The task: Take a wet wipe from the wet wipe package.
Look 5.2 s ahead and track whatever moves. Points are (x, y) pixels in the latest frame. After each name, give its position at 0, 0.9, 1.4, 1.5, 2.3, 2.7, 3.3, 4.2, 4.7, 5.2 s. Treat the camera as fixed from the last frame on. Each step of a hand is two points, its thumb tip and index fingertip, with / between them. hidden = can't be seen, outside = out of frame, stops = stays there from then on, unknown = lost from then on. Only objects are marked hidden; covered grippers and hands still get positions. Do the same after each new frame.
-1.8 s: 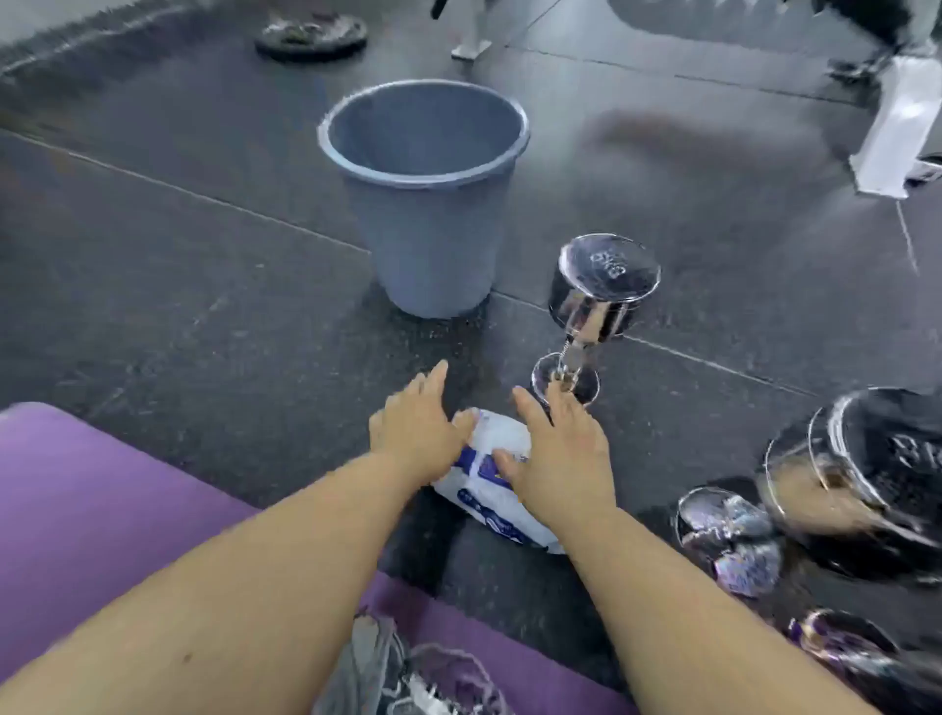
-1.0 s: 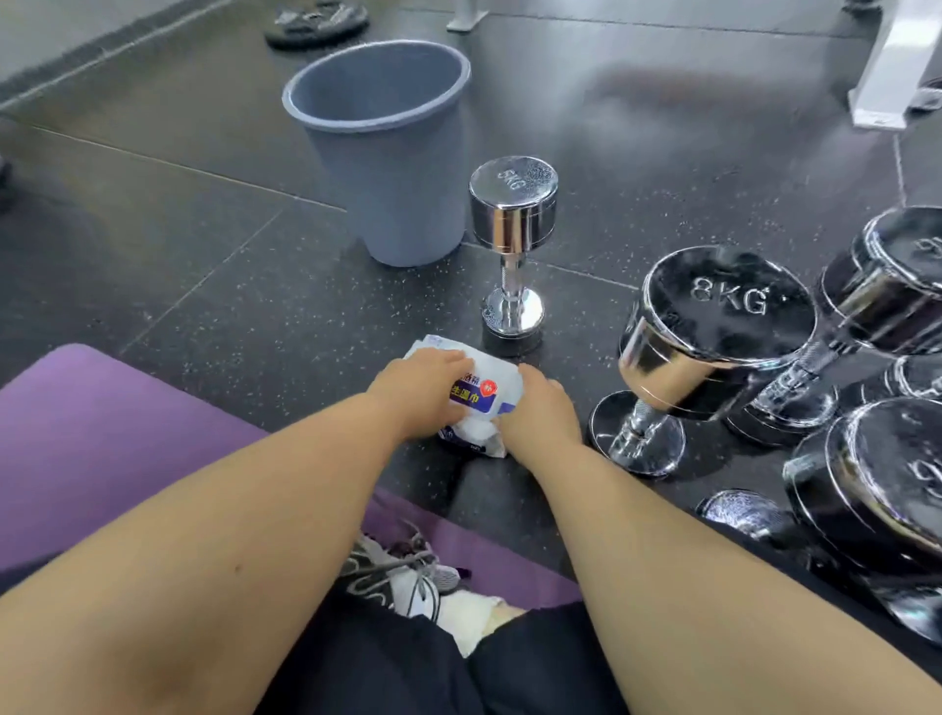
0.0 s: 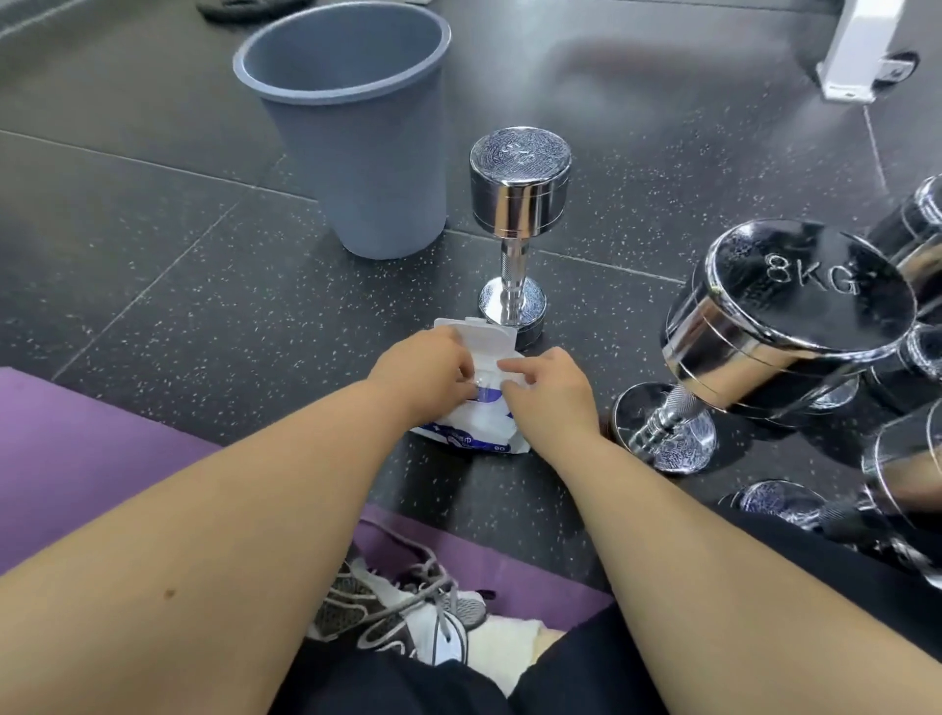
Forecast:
white and blue wet wipe package: (475, 400) (471, 398) (478, 400) (476, 399) (477, 401) (459, 404) (456, 414) (465, 394) (471, 396) (435, 428)
white wet wipe: hidden hidden hidden hidden hidden (472, 355) (475, 330) (517, 361) (530, 359) (505, 354)
left hand: (477, 383)/(463, 384) (460, 363)/(465, 366) (461, 370)/(466, 364) (447, 368)/(452, 367) (458, 362)/(464, 363) (449, 323)/(449, 330) (459, 349)/(457, 329) (459, 416)/(499, 390) (454, 389)/(478, 369) (493, 321)/(492, 348)
right hand: (512, 376)/(494, 365) (498, 374)/(485, 369) (496, 373)/(483, 370) (497, 372)/(485, 368) (493, 371)/(479, 370) (480, 372)/(479, 357) (463, 342)/(456, 337) (512, 338)/(526, 345) (515, 345)/(542, 325) (495, 328)/(520, 311)

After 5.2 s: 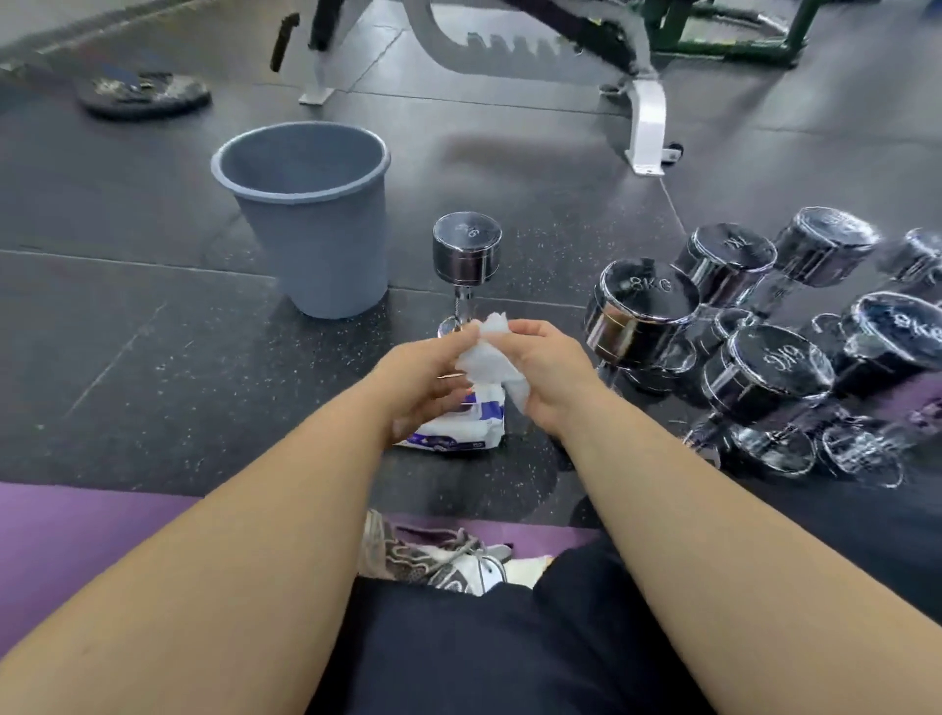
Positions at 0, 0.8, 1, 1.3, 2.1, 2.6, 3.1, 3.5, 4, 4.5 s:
white and blue wet wipe package: (453, 417) (458, 414) (469, 436) (469, 436) hidden hidden hidden hidden hidden hidden
white wet wipe: (492, 358) (503, 392) (519, 396) (562, 367) outside outside outside outside outside outside
left hand: (482, 337)/(484, 355) (463, 370)/(468, 387) (516, 374)/(516, 380) (566, 342)/(563, 346) outside outside outside outside outside outside
right hand: (482, 343)/(496, 329) (506, 389)/(507, 364) (511, 375)/(522, 353) (617, 357)/(630, 326) outside outside outside outside outside outside

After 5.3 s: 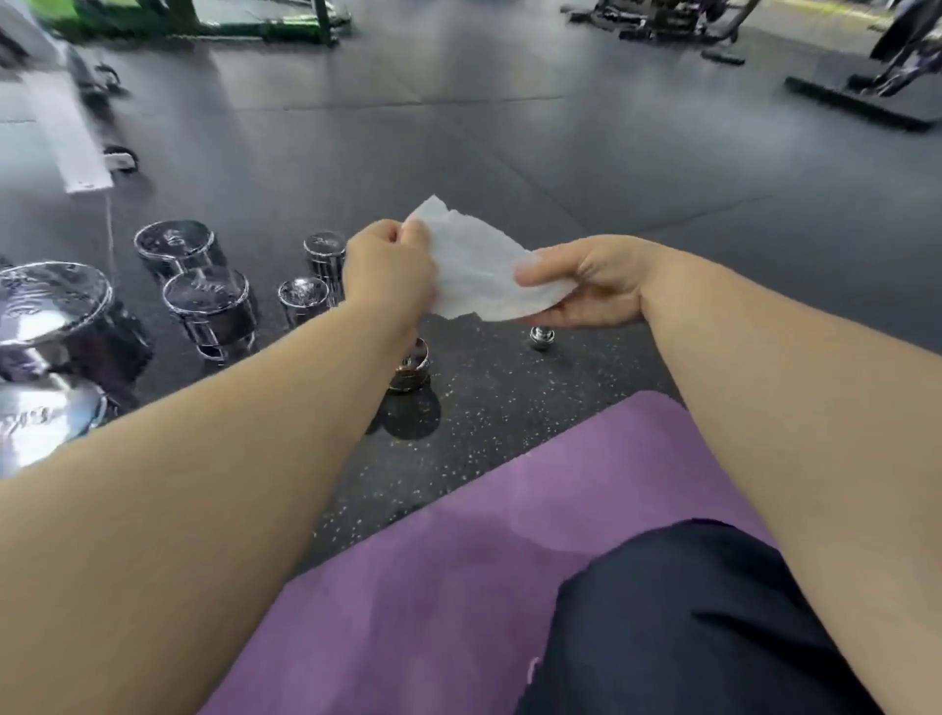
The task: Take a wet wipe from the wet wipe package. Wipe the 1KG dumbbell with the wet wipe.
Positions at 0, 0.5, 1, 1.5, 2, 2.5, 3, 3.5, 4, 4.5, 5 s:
white wet wipe: (478, 267) (537, 227) (583, 272) (619, 256) (617, 247) (582, 262) (589, 262) (476, 260) (451, 288) (538, 317) (536, 312)
small chrome 1KG dumbbell: (543, 327) (543, 327) (543, 327) (543, 327) (543, 327) (556, 299) (546, 319) (437, 339) (443, 344) (530, 362) (495, 341)
left hand: (409, 224)/(423, 245) (412, 193)/(428, 214) (531, 246)/(516, 246) (565, 212)/(570, 225) (525, 265)/(529, 252) (565, 292)/(556, 301) (582, 298)/(555, 296) (470, 299)/(446, 313) (464, 327)/(440, 333) (558, 347)/(527, 343) (491, 375)/(463, 377)
right hand: (512, 278)/(488, 270) (611, 207)/(603, 199) (623, 277)/(630, 280) (665, 240)/(658, 245) (619, 249)/(616, 245) (594, 255)/(576, 263) (605, 241)/(573, 253) (495, 229)/(460, 251) (463, 285)/(450, 261) (546, 297)/(554, 328) (536, 287)/(540, 301)

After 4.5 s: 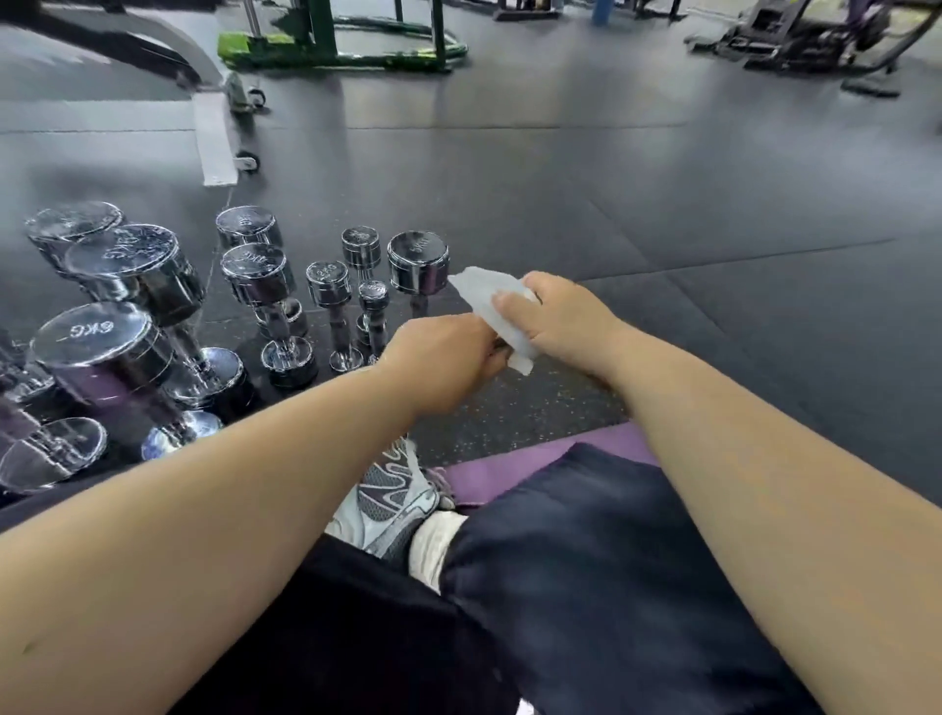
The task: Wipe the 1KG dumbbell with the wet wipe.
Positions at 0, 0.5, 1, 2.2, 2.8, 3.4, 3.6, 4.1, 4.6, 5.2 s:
white wet wipe: (495, 310) (508, 310) (499, 329) (508, 265) (520, 266) (495, 296) (498, 289) (508, 330) (471, 401) (476, 409)
small chrome 1KG dumbbell: (478, 348) (460, 335) (450, 319) (459, 315) (488, 303) (472, 296) (501, 315) (526, 344) (455, 367) (449, 376)
left hand: (509, 340)/(490, 335) (457, 360)/(428, 357) (409, 275)/(408, 288) (448, 312)/(434, 365) (477, 320)/(477, 346) (467, 312)/(473, 333) (490, 341)/(494, 360) (451, 266)/(467, 281) (435, 298)/(429, 331) (422, 321)/(421, 330)
right hand: (501, 292)/(512, 323) (513, 288)/(512, 300) (501, 309)/(497, 322) (506, 261)/(520, 263) (526, 250)/(485, 266) (495, 272)/(478, 288) (534, 251)/(487, 264) (494, 296)/(498, 304) (442, 397)/(464, 383) (452, 412)/(470, 393)

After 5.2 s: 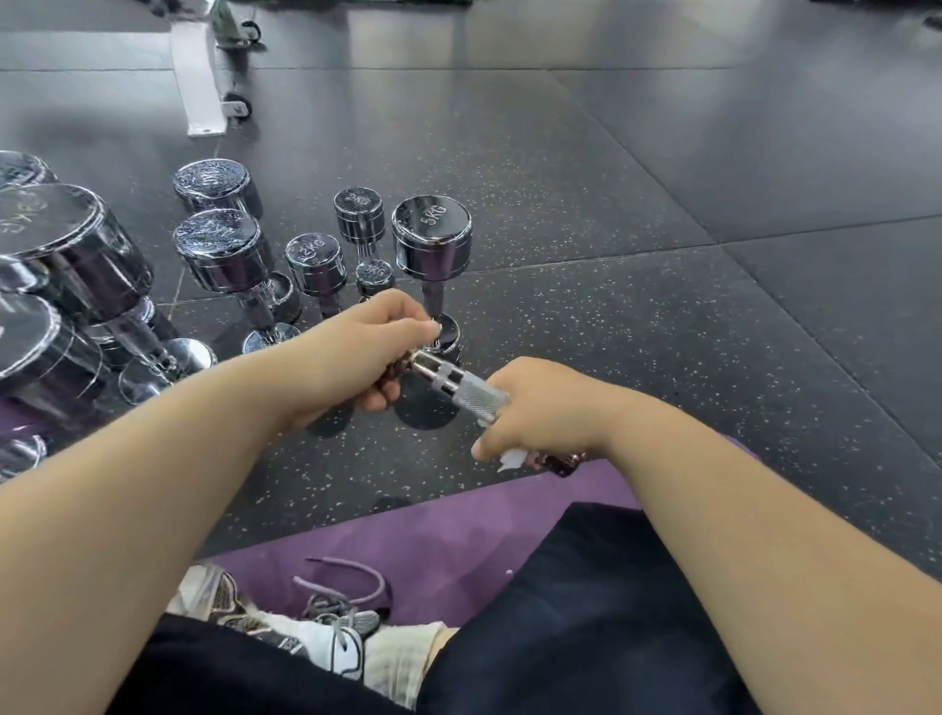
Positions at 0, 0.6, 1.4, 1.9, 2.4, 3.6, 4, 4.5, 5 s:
white wet wipe: (508, 447) (478, 427) (494, 376) (504, 345) (522, 352) (445, 261) (597, 243) (547, 256) (467, 310)
small chrome 1KG dumbbell: (471, 394) (490, 385) (468, 364) (458, 327) (513, 326) (483, 308) (487, 293) (502, 345) (467, 390)
left hand: (437, 325)/(435, 337) (468, 296)/(463, 337) (419, 305)/(417, 332) (396, 284)/(401, 304) (463, 282)/(458, 311) (423, 273)/(435, 296) (408, 256)/(405, 280) (480, 381)/(464, 385) (493, 392)/(488, 386)
right hand: (475, 448)/(500, 427) (443, 400)/(456, 393) (456, 373)/(459, 356) (495, 326)/(494, 334) (513, 340)/(501, 332) (489, 353)/(443, 285) (603, 270)/(589, 277) (563, 269)/(553, 273) (477, 318)/(464, 336)

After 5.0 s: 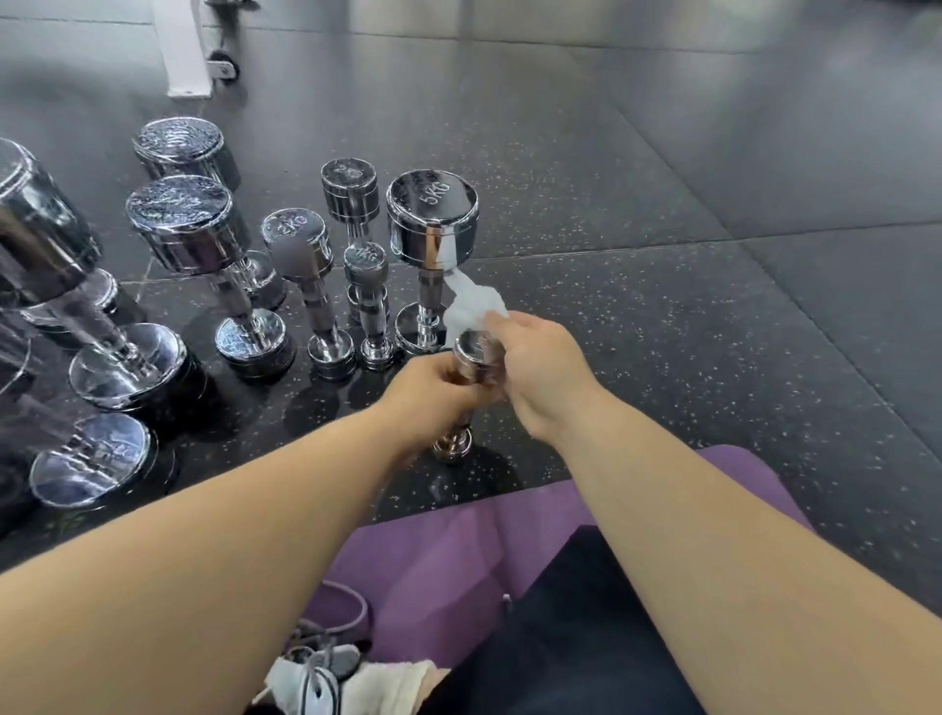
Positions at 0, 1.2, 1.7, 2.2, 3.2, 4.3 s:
white wet wipe: (471, 305) hidden (496, 342) (487, 355) (461, 367) (473, 363)
small chrome 1KG dumbbell: (467, 395) (449, 414) (452, 413) (454, 413) (455, 394) (447, 400)
right hand: (481, 314)/(466, 335) (437, 410)/(438, 384) unknown

